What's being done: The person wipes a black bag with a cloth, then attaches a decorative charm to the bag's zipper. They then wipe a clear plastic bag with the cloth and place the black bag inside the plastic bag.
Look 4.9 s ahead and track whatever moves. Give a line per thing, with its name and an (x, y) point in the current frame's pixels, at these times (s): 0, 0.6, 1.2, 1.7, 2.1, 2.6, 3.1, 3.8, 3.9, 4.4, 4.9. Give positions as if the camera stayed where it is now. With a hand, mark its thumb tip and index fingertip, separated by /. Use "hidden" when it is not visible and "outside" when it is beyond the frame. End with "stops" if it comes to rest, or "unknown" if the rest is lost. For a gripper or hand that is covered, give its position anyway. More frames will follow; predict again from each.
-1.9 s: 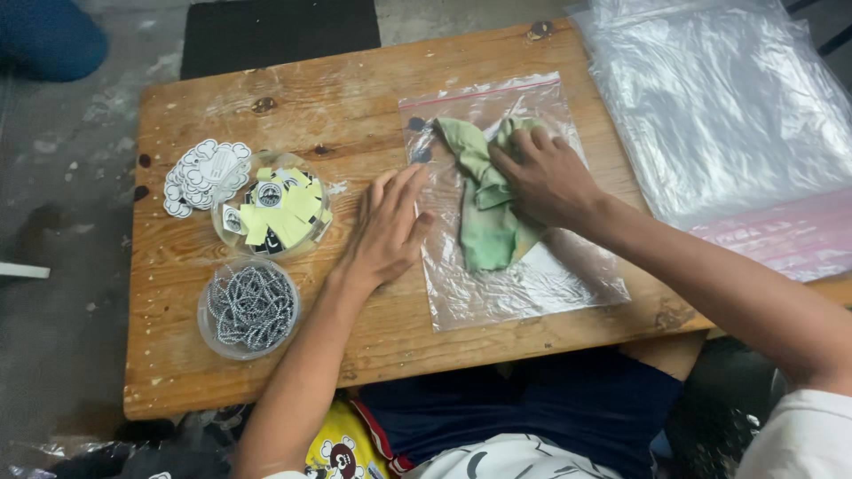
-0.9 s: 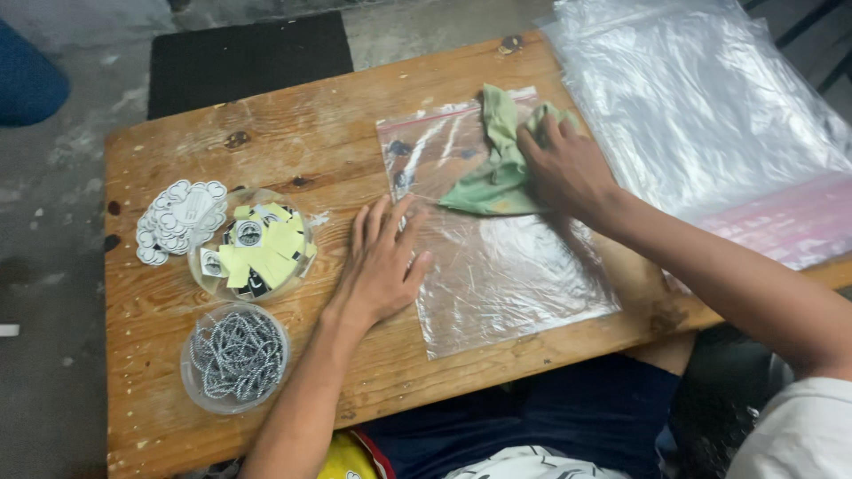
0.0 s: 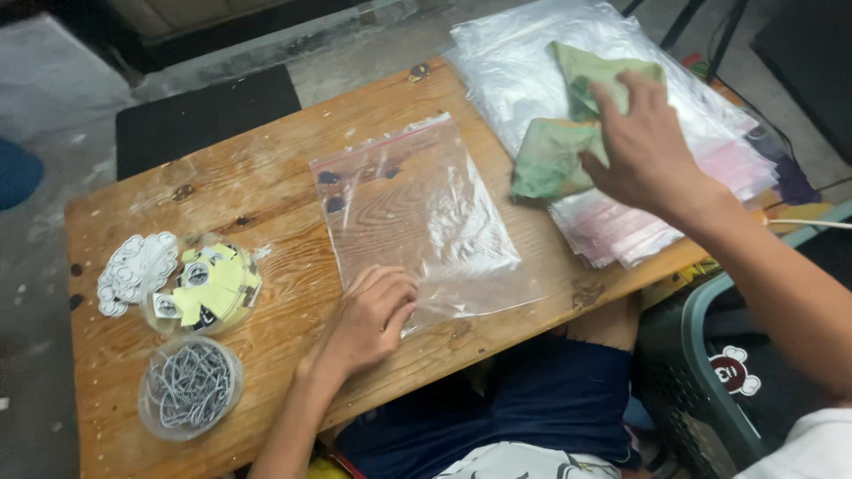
green cloth: (575, 122) (593, 118) stops
clear plastic zip bag: (419, 224) (416, 222) (408, 226) (398, 214) (406, 218) (400, 213) stops
black zip pouch with bear tag: hidden hidden hidden hidden hidden (820, 418) (806, 414) outside (828, 360) (481, 285) (437, 271)
left hand: (416, 306)/(413, 303) (191, 188)/(182, 173) (414, 307)/(410, 305) (385, 312)/(382, 294) (418, 354)/(365, 302) (673, 343)/(661, 321) (706, 349)/(705, 306) (826, 250)/outside (733, 344)/(742, 262) (433, 233)/(430, 223) (405, 237)/(408, 239)
right hand: (582, 159)/(597, 86) (481, 212)/(482, 216) (458, 293)/(454, 254) (482, 250)/(472, 240) (505, 295)/(489, 247) (812, 360)/(819, 339) outside outside outside (544, 235)/(524, 218) (485, 285)/(451, 185)

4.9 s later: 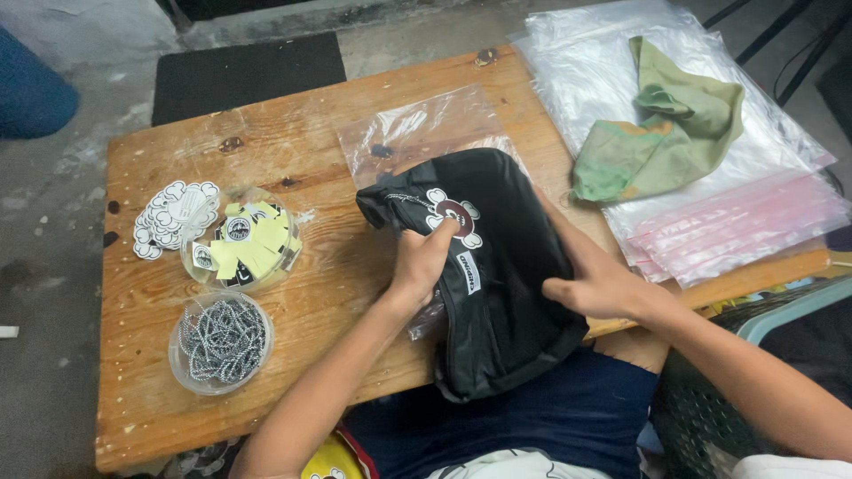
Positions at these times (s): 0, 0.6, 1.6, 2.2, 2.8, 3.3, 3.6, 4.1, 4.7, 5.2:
clear plastic zip bag: (423, 140) (423, 140) (446, 191) (435, 174) (412, 158) (406, 147) (403, 148) (435, 157) (436, 158) (443, 162)
black zip pouch with bear tag: (490, 266) (501, 290) (556, 363) (550, 307) (529, 291) (508, 292) (507, 293) (504, 308) (482, 284) (472, 259)
left hand: (457, 227)/(456, 230) (531, 231)/(515, 267) (464, 286)/(460, 282) (480, 235)/(476, 242) (477, 232)/(467, 233) (455, 250)/(450, 251) (455, 248)/(453, 247) (466, 287)/(457, 258) (453, 300)/(440, 237) (446, 367)/(439, 240)
right hand: (548, 289)/(526, 181) (502, 303)/(520, 246) (572, 342)/(564, 286) (565, 275)/(583, 235) (525, 237)/(566, 203) (535, 220)/(533, 176) (534, 231)/(543, 158) (548, 240)/(555, 221) (542, 292)/(538, 206) (551, 353)/(537, 216)

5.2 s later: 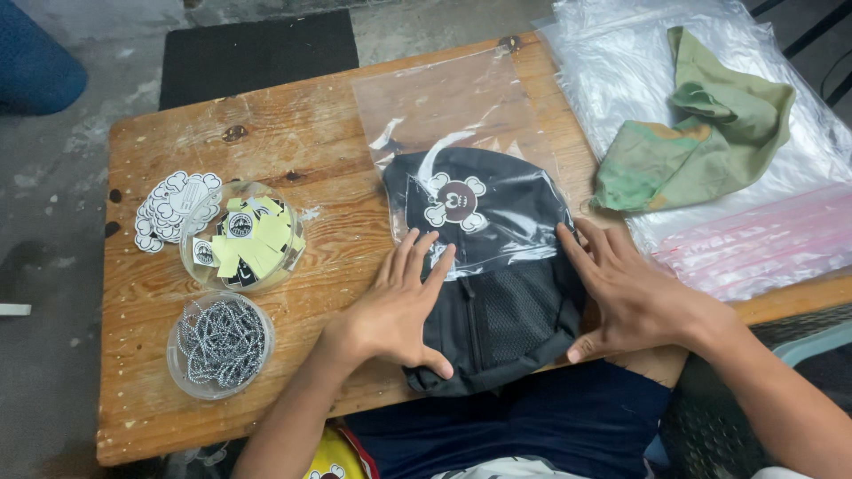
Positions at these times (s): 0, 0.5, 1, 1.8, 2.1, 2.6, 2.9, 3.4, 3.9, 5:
clear plastic zip bag: (459, 162) (465, 167) (469, 162) (486, 164) (479, 174) (479, 209) (473, 222) (466, 221) (466, 221) (477, 213)
black zip pouch with bear tag: (486, 266) (474, 220) (475, 216) (487, 182) (478, 181) (479, 204) (475, 211) (474, 201) stops
left hand: (454, 380)/(452, 246) (447, 309)/(439, 257) (429, 331)/(429, 271) (446, 295)/(423, 260) (467, 299)/(450, 281) (425, 331)/(430, 325) (425, 368)/(416, 354) (195, 332)/(195, 328) (179, 285)/(186, 275) (485, 319)/(491, 299)
right hand: (565, 370)/(559, 224) (592, 297)/(580, 247) (560, 287)/(566, 238) (564, 261)/(566, 239) (576, 258)/(578, 238) (593, 300)/(581, 275) (576, 331)/(590, 303) (288, 267)/(294, 250) (253, 231)/(249, 218) (621, 313)/(604, 306)

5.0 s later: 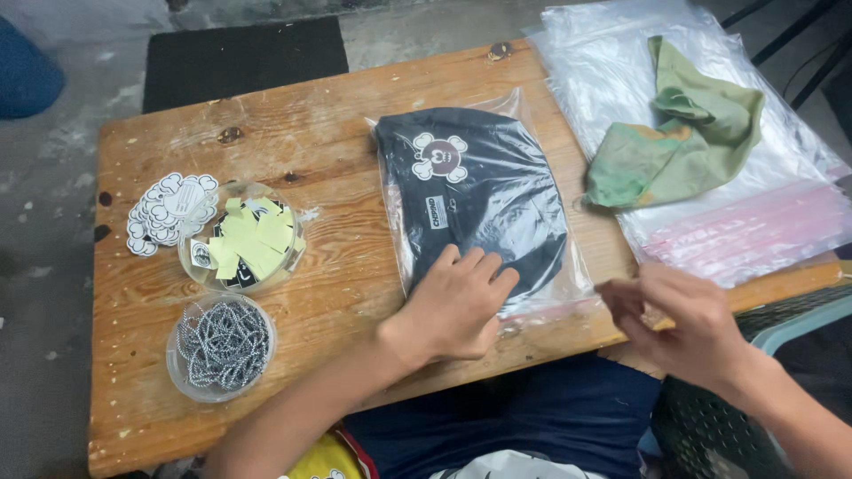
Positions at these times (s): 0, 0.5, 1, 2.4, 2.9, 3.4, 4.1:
left hand: (488, 312)/(494, 291) (496, 291)/(490, 292) (502, 311)/(496, 295) (496, 314)/(493, 292) stops
right hand: (621, 300)/(605, 293) (462, 283)/(463, 220) (480, 353)/(495, 268) (609, 289)/(615, 294) (608, 293)/(616, 298) (601, 300)/(613, 302) (585, 300)/(600, 303)

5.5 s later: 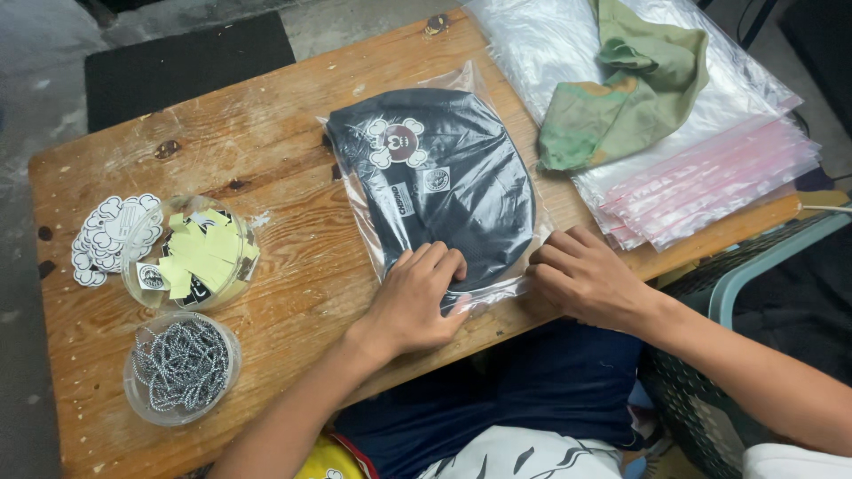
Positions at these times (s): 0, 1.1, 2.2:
left hand: (468, 302)/(459, 278) (463, 310)/(461, 279) (453, 315)/(456, 278)
right hand: (535, 281)/(544, 281) (513, 283)/(527, 285) (495, 295)/(501, 296)

